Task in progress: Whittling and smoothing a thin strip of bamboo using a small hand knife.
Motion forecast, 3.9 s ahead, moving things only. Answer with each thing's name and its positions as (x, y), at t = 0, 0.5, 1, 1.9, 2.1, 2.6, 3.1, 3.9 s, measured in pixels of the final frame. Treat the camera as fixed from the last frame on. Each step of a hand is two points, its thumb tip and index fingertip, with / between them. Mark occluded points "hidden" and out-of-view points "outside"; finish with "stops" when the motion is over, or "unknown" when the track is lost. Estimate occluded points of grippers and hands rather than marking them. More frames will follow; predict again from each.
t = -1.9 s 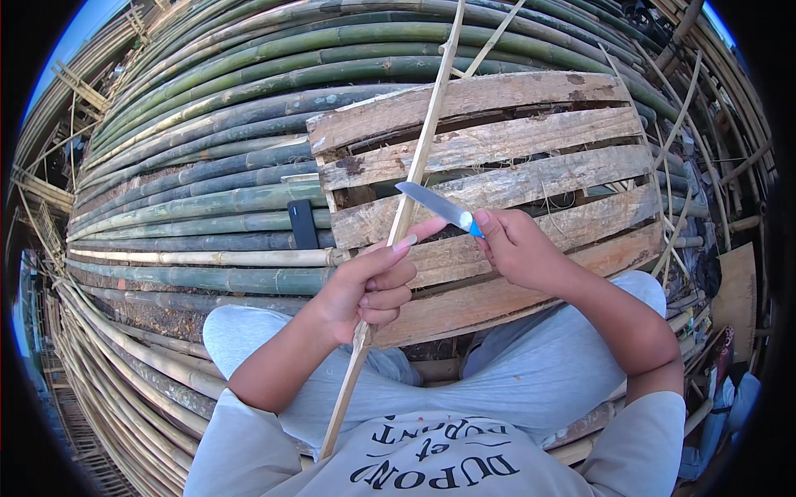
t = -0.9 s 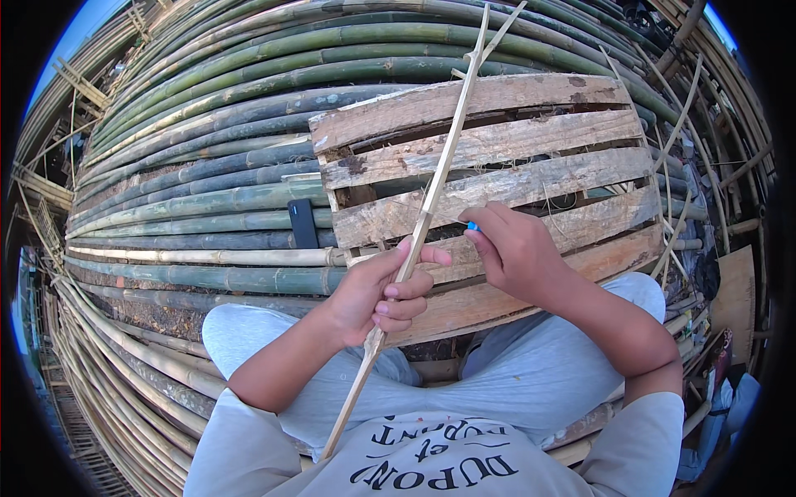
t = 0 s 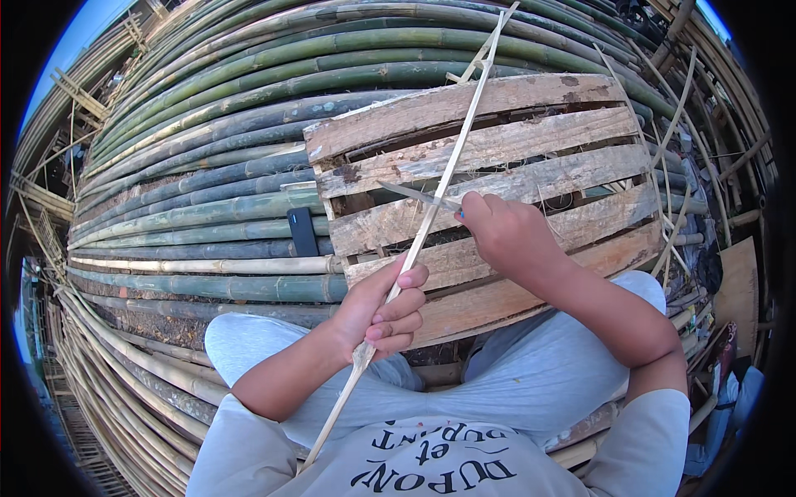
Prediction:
long thin bamboo strip: (422, 234) (425, 233) (426, 239) (435, 237) (432, 237) (442, 239) (434, 238) hidden
small blue-handled knife: (440, 203) (457, 178) (462, 170) (490, 131) (451, 191) (508, 118) (512, 106) (501, 110)
left hand: (403, 253)/(401, 285) (406, 254)/(401, 285) (410, 258)/(403, 289) (412, 261)/(403, 293) stops
right hand: (468, 213)/(479, 212) (473, 204)/(488, 206) (483, 185)/(498, 186) (502, 157)/(516, 160) (486, 183)/(499, 182) (522, 139)/(532, 140) (525, 123)/(537, 122) (533, 115)/(528, 106)

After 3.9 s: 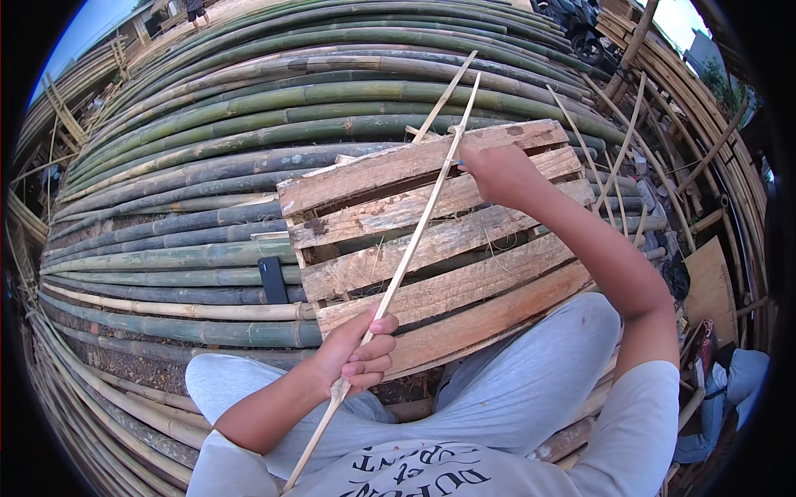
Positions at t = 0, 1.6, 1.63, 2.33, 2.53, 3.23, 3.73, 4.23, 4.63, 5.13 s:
small blue-handled knife: (454, 163) (498, 132) (503, 135) (410, 253) (418, 244) (406, 299) (400, 306) (423, 231) (447, 188) (466, 172)
right hand: (483, 165)/(479, 157) (513, 137)/(522, 135) (511, 139)/(520, 138) (406, 271)/(418, 284) (407, 265)/(413, 285) (428, 303)/(445, 303) (425, 306)/(439, 301) (444, 246)/(460, 247) (454, 222)/(467, 220) (469, 192)/(480, 193)

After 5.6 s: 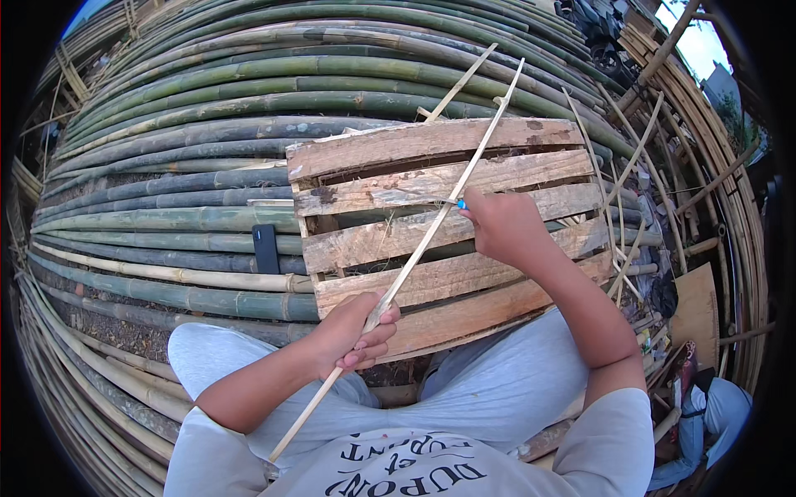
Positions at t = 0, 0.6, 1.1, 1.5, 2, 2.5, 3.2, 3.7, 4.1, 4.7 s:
long thin bamboo strip: (414, 258) (415, 265) (405, 265) (405, 259) (401, 260) (405, 264) (394, 263) (394, 257) stops
small blue-handled knife: (450, 203) (439, 234) (437, 220) (429, 253) (435, 212) (483, 162) (429, 216) (438, 189) (447, 178) (401, 244)
left hand: (385, 290)/(385, 322) (386, 292)/(386, 322) (379, 287)/(381, 319) (378, 281)/(381, 315) (376, 286)/(379, 319) (378, 286)/(381, 320) (376, 287)/(372, 313) stops
right hand: (481, 197)/(492, 198) (456, 239)/(472, 237) (449, 242)/(466, 244) (444, 260)/(457, 257) (452, 239)/(466, 236) (488, 189)/(499, 193) (449, 230)/(464, 230) (452, 211)/(460, 209) (453, 205)/(466, 205) (437, 237)/(449, 237)

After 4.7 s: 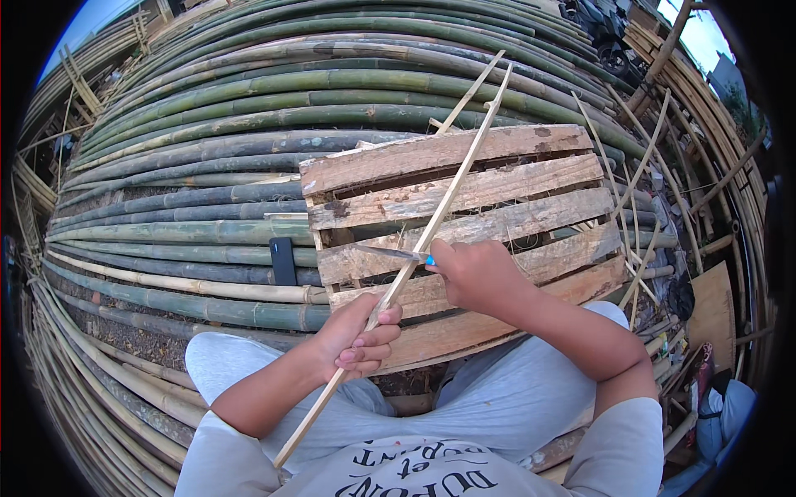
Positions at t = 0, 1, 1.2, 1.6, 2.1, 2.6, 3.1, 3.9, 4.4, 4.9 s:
small blue-handled knife: (412, 256) (491, 162) (436, 243) (416, 247) (434, 208) (454, 184) (445, 216) (445, 227) (468, 207) (498, 164)
left hand: (389, 303)/(382, 320) (393, 305)/(385, 322) (391, 301)/(383, 321) (385, 294)/(379, 313) (386, 295)/(380, 311) (391, 300)/(386, 319) (395, 306)/(392, 332) (390, 299)/(386, 325) stops
right hand: (447, 247)/(458, 247) (491, 184)/(503, 188) (453, 247)/(467, 247) (440, 255)/(456, 256) (446, 234)/(460, 234) (460, 211)/(477, 213) (465, 230)/(479, 229) (478, 217)/(492, 223) (479, 210)/(494, 217) (494, 183)/(509, 192)

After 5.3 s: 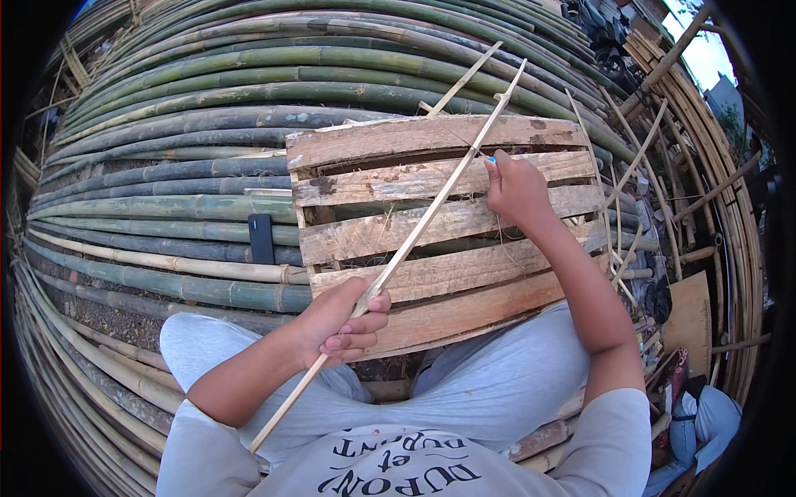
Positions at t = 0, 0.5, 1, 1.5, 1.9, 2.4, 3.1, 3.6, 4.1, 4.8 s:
long thin bamboo strip: (402, 253) (400, 255) (397, 258) (382, 255) (388, 259) (390, 255) (391, 256) (398, 256) (396, 247) hidden
small blue-handled knife: (481, 154) (479, 154) (465, 164) (457, 174) (454, 170) (428, 187) (395, 241) (430, 195) (418, 211) (414, 219)
right hand: (486, 160)/(497, 168) (483, 173)/(496, 180) (464, 188)/(479, 193) (463, 192)/(473, 197) (456, 193)/(469, 197) (446, 201)/(460, 205) (427, 233)/(443, 236) (447, 206)/(462, 207) (431, 217)/(446, 217) (439, 217)/(452, 221)

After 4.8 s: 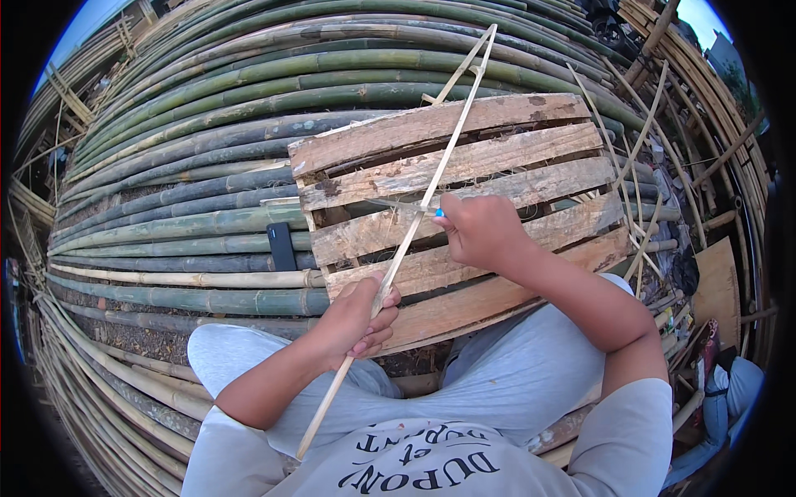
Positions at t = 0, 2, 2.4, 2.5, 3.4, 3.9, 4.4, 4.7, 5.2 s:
small blue-handled knife: (423, 209) (445, 169) (486, 124) (480, 133) (425, 194) (417, 236) (465, 158) (425, 219) (466, 148)
right hand: (447, 203)/(462, 207) (447, 205)/(462, 206) (486, 139)/(500, 145) (480, 148)/(495, 155) (449, 203)/(467, 205) (443, 228)/(461, 228) (464, 185)/(481, 187) (447, 214)/(464, 216) (467, 167)/(482, 174)

